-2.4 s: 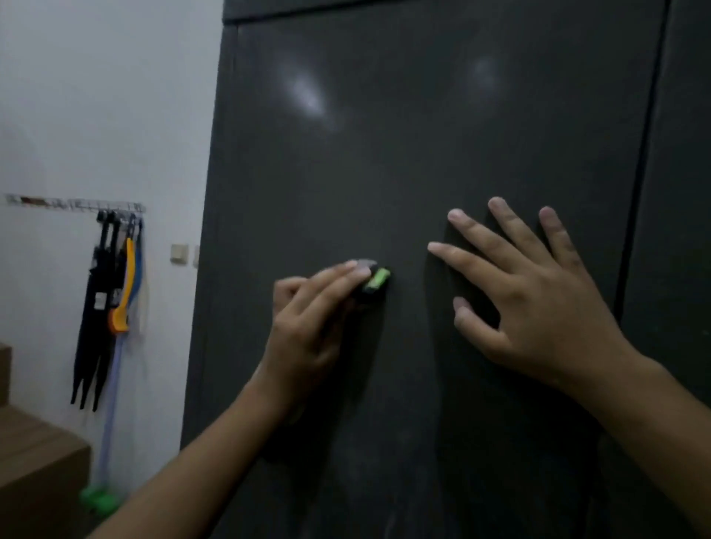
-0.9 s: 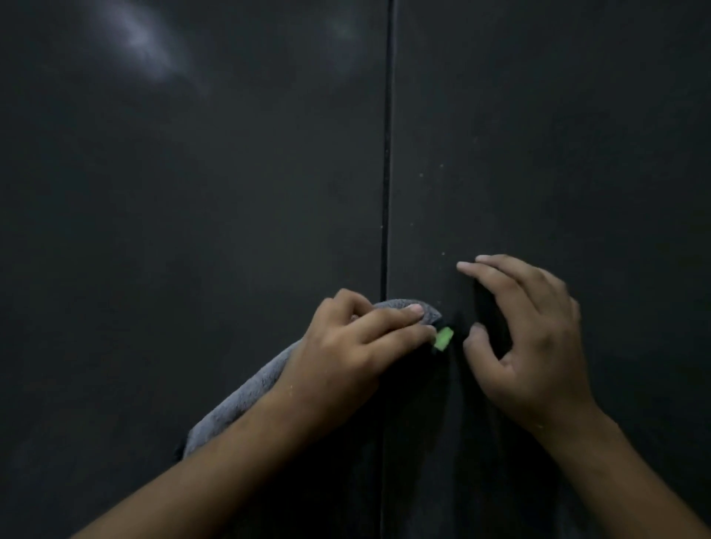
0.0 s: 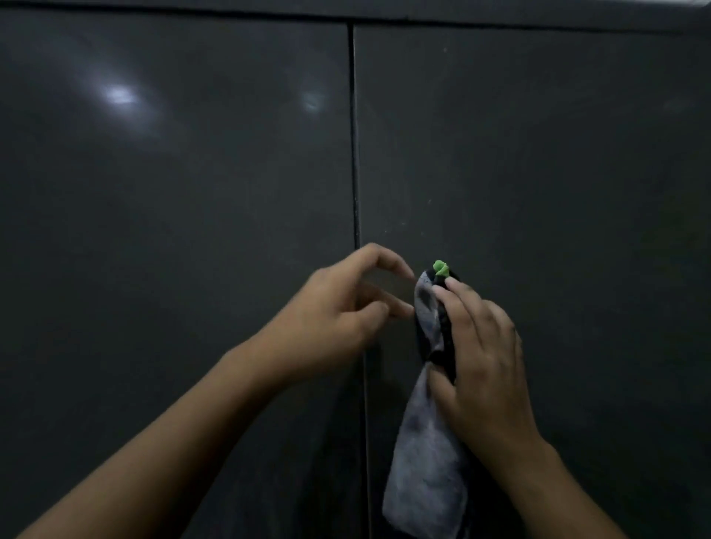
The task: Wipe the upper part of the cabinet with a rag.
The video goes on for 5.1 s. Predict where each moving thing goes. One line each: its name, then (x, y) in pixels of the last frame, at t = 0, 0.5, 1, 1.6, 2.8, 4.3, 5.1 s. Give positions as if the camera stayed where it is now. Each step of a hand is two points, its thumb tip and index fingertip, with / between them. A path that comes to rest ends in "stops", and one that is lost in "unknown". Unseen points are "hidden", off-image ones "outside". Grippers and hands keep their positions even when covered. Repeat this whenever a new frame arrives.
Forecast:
grey and green rag with black trim: (428, 417) (427, 359) (437, 320) (454, 226) (474, 189) (382, 426) outside
left hand: (383, 304)/(409, 277) (323, 316)/(330, 267) (298, 316)/(313, 272) (305, 294)/(316, 250) (307, 289)/(319, 246) (258, 337)/(269, 307) (279, 401)/(296, 372)
right hand: (433, 360)/(440, 288) (368, 259)/(367, 216) (416, 214)/(410, 183) (444, 119)/(432, 84) (479, 95)/(445, 59) (348, 323)/(322, 303) (348, 510)/(330, 504)

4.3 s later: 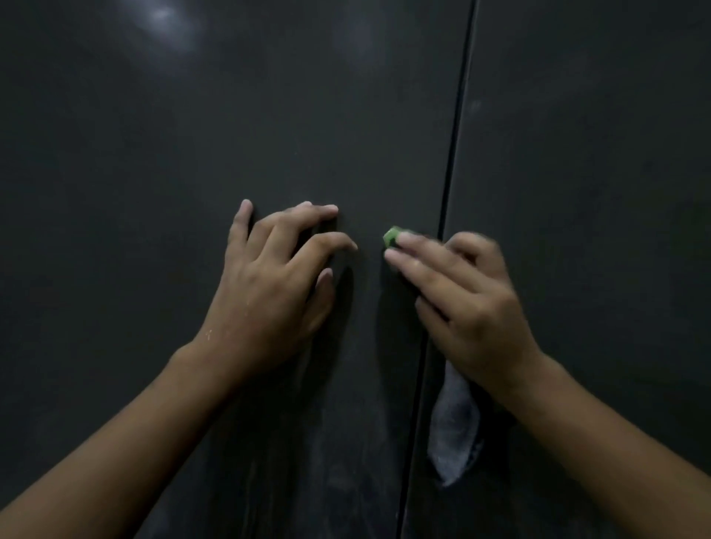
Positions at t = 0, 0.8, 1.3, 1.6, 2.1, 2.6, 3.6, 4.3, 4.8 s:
grey and green rag with black trim: (453, 383) (451, 537) outside (422, 521) (439, 529) outside (309, 503) (232, 493) (197, 519)
left hand: (325, 271)/(339, 240) (336, 342)/(358, 315) (341, 344)/(361, 317) (337, 356)/(357, 327) (257, 421)/(283, 362) (245, 423)/(289, 361) (1, 426)/outside outside outside
right hand: (425, 270)/(400, 244) (399, 458)/(377, 450) (396, 470)/(377, 461) (389, 422)/(364, 405) (446, 447)/(425, 416) (317, 506)/(286, 477) (309, 420)/(298, 385) (192, 415)/(156, 387) (135, 452)/(106, 424)

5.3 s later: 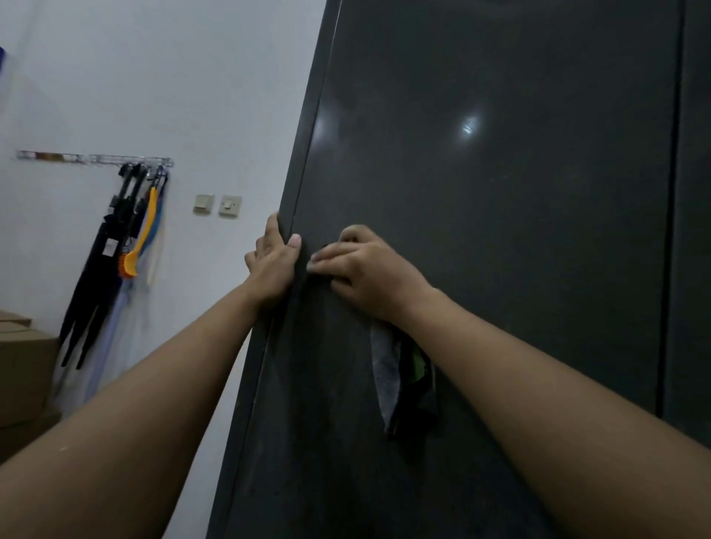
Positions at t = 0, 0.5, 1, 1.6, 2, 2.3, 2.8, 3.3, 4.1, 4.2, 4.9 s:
grey and green rag with black trim: (392, 345) (359, 308) (343, 388) (317, 380) (313, 424) (320, 421) (348, 325) (387, 384) (465, 395) (470, 407) (654, 381)
left hand: (295, 234)/(274, 210) (291, 216)/(289, 208) (265, 276)/(279, 264) (250, 318)/(266, 306) (256, 334)/(243, 319) (330, 361)/(331, 341) (356, 333)/(322, 303) (481, 340)/(460, 300) (574, 361)/(572, 331) (577, 391)/(586, 361) (672, 395)/(671, 369)
right hand: (335, 275)/(312, 266) (349, 225)/(333, 210) (290, 327)/(270, 323) (267, 310)/(252, 305) (275, 350)/(243, 338) (327, 343)/(310, 320) (516, 321)/(475, 283) (612, 334)/(589, 281) (675, 321)/(645, 270) (681, 327)/(649, 278) (692, 326)/(679, 263)

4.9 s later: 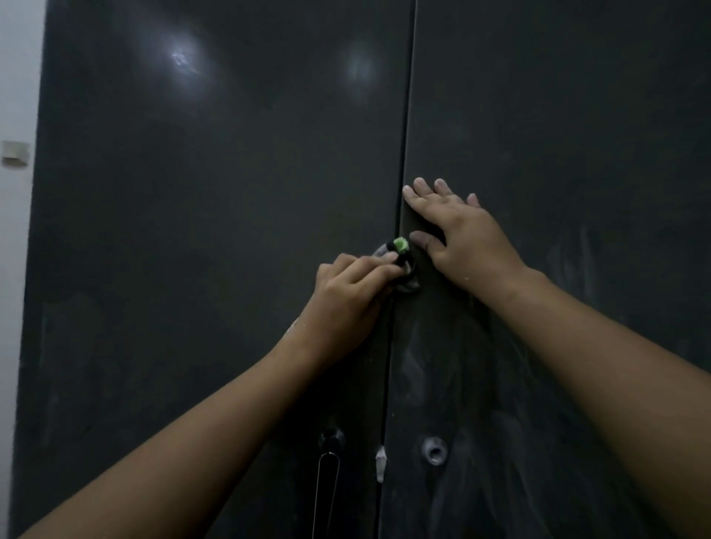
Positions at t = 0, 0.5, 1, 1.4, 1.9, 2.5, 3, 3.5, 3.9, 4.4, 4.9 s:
grey and green rag with black trim: (383, 278) (298, 347) (300, 437) (381, 345) (604, 370) (623, 317) (581, 321) (531, 303) (507, 331) (468, 334) (456, 308)
left hand: (389, 286)/(398, 268) (337, 270)/(355, 250) (366, 374)/(386, 368) (456, 269)/(439, 236) (560, 321)/(595, 280) (413, 282)/(423, 249) (407, 290)/(417, 252) (406, 293)/(413, 260) (405, 297)/(402, 277) (398, 301)/(397, 294) (382, 331)/(399, 305)
right hand: (415, 233)/(407, 182) (419, 236)/(410, 186) (426, 245)/(408, 193) (464, 310)/(458, 238) (622, 338)/(613, 272) (549, 274)/(545, 251) (567, 233)/(576, 207) (496, 214)/(489, 193) (447, 270)/(423, 247) (419, 267)/(402, 245) (446, 235)/(430, 207)

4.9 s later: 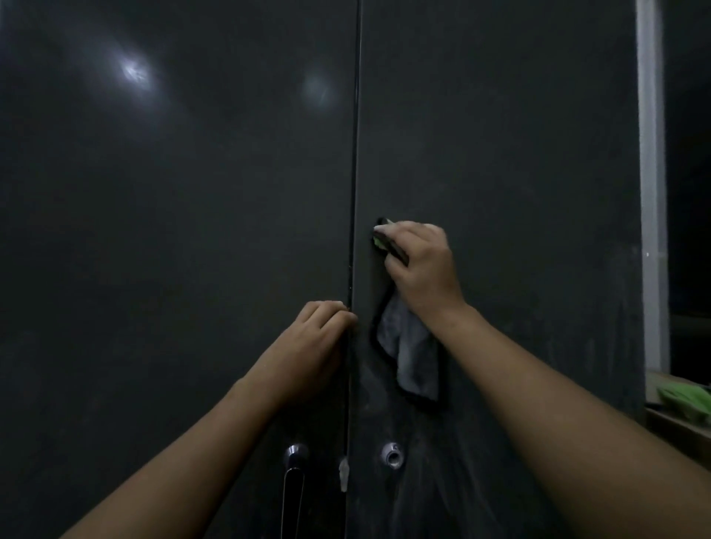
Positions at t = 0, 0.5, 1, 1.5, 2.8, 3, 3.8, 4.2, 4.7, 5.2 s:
grey and green rag with black trim: (405, 322) (468, 355) (497, 334) (499, 345) (481, 314) (502, 322) (579, 288) (572, 357) (574, 347) (550, 278)
left hand: (340, 347)/(355, 322) (369, 315)/(379, 285) (407, 287)/(407, 270) (410, 289)/(407, 272) (406, 290)/(407, 269) (407, 292)/(407, 268) (454, 294)/(446, 272) stops
right hand: (394, 257)/(379, 233) (456, 293)/(438, 271) (484, 257)/(486, 233) (474, 271)/(461, 255) (469, 247)/(446, 229) (480, 259)/(462, 246) (597, 215)/(587, 189) (560, 304)/(534, 286) (550, 273)/(545, 249) (544, 185)/(534, 176)

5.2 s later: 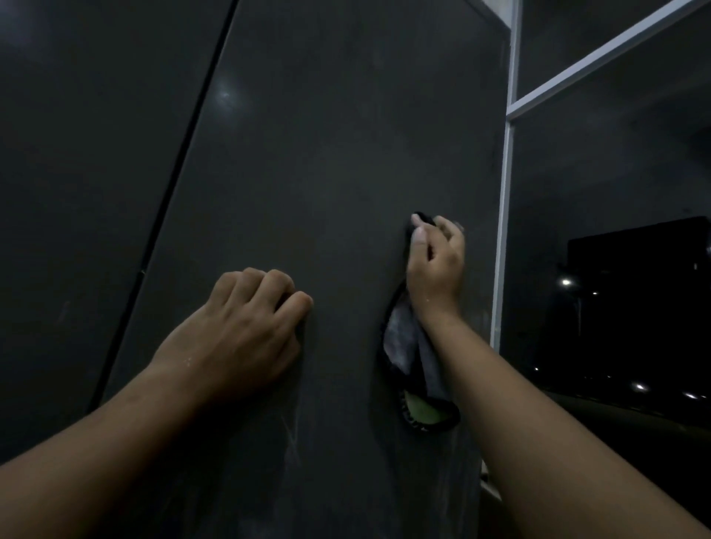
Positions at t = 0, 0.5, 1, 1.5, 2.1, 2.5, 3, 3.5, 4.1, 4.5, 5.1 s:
grey and green rag with black trim: (411, 333) (394, 361) (352, 260) (386, 259) (365, 227) (367, 247) (382, 377) (483, 364) (512, 448) (467, 407) (494, 418)
left hand: (292, 331)/(289, 308) (290, 332)/(288, 310) (243, 271)/(245, 227) (232, 272)/(234, 243) (230, 273)/(228, 241) (230, 271)/(232, 235) (292, 297)/(314, 269) (313, 307)/(320, 279) (320, 310)/(316, 278) stops
right hand: (419, 229)/(411, 219) (406, 257)/(410, 236) (327, 164)/(328, 151) (406, 167)/(418, 154) (346, 123)/(341, 94) (354, 148)/(349, 125) (397, 277)/(395, 249) (482, 286)/(491, 261) (479, 372)/(469, 351) (464, 333)/(456, 313) (494, 344)/(483, 324)

